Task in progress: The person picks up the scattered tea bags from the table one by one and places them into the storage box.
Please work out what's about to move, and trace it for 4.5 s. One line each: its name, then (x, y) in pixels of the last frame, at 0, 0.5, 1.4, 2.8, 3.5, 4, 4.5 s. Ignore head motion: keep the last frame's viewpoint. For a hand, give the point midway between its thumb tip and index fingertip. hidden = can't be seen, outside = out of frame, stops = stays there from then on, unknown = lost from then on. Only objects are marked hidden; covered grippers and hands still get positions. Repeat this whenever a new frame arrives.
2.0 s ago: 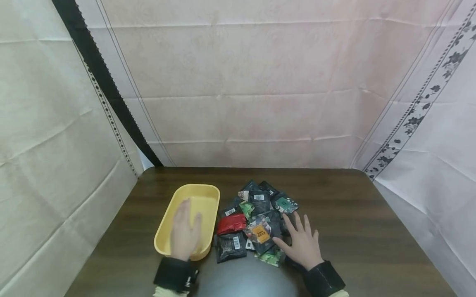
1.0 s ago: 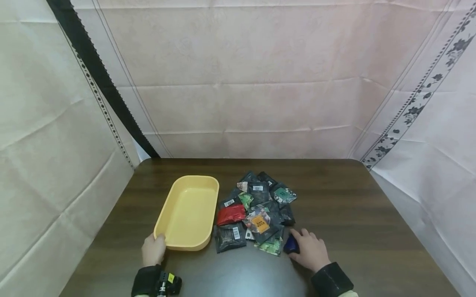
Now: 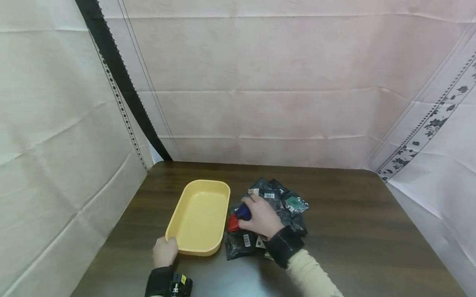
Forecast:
dark blue tea bag: (243, 212) (190, 218) (200, 233) stops
red tea bag: (234, 224) (234, 224) (234, 221) (190, 225) (188, 242) stops
right hand: (238, 212) (186, 219) (228, 221) (184, 228) (217, 224) (258, 233) (261, 224)

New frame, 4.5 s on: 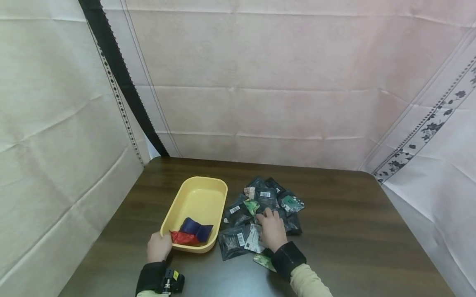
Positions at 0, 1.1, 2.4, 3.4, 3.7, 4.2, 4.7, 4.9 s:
tea bag with orange label: (261, 224) (187, 218) (193, 214) stops
black tea bag with barcode: (234, 243) (234, 243) (230, 243) (200, 213) (184, 225) (190, 227) stops
right hand: (257, 222) (184, 218) (224, 245) (200, 215) (181, 218) (202, 220) (253, 233) (255, 236)

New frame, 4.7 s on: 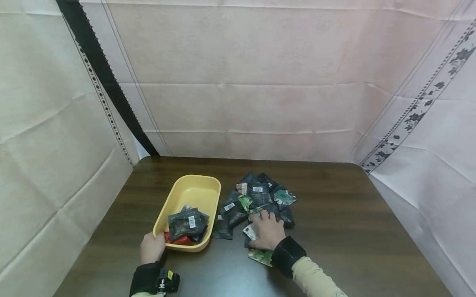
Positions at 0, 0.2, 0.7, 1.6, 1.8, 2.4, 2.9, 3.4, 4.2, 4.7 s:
black tea bag with white label: (254, 233) (253, 233) (254, 219) (178, 222) (185, 224) stops
black tea bag with barcode: hidden hidden (255, 237) (255, 237) (255, 237) (254, 239) (253, 240) (249, 234) (204, 213) (186, 228)
right hand: (248, 229) (249, 232) (254, 216) (174, 221) (167, 224) (223, 219) (245, 238) (245, 234) (209, 215) (184, 215)

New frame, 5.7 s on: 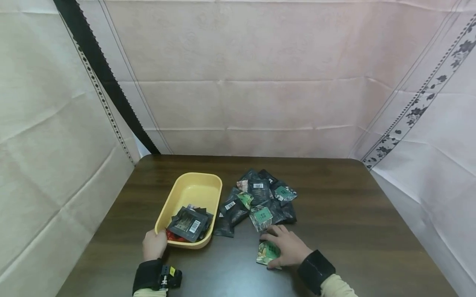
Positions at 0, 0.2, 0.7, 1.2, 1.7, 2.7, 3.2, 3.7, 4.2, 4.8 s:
tea bag with green leaf picture: (269, 252) (268, 253) (261, 254) (243, 230) (201, 213) (205, 201) stops
black tea bag with barcode: (234, 210) (234, 210) (234, 210) (234, 210) (234, 210) (231, 209) (230, 209) (227, 209) (231, 211) (220, 195)
right hand: (262, 251) (263, 254) (261, 258) (244, 236) (199, 219) (202, 202) (224, 209) (225, 213) (231, 216) (217, 195)

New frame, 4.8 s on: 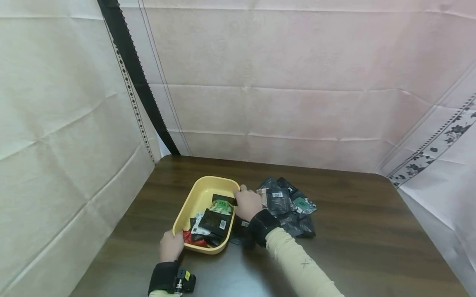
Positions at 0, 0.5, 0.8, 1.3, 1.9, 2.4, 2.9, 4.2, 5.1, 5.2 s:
black tea bag with barcode: (237, 200) (210, 202) (220, 205) (220, 205) (220, 205) (220, 205) (220, 205) hidden hidden hidden
black tea bag with barcode: (278, 200) (278, 200) (278, 200) (278, 200) (279, 198) (280, 200) (282, 201) (217, 205) (219, 201) (219, 201)
right hand: (234, 201) (201, 203) (201, 199) (235, 201) (267, 204) (270, 200) (272, 205) (202, 209) (251, 204) (252, 203)

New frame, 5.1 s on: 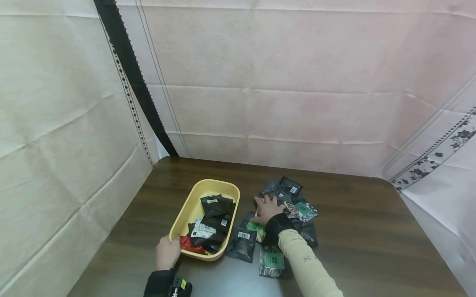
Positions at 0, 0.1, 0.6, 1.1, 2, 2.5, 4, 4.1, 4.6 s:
tea bag with beige label: (264, 208) (263, 208) (262, 207) (246, 205) (202, 205) stops
tea bag with light green label: (257, 228) (257, 228) (257, 228) (257, 228) (257, 228) (257, 228) (247, 203) (237, 201) (205, 217)
right hand: (251, 208) (252, 207) (258, 208) (243, 196) (206, 199) (237, 201) (244, 204) (236, 202) (196, 213)

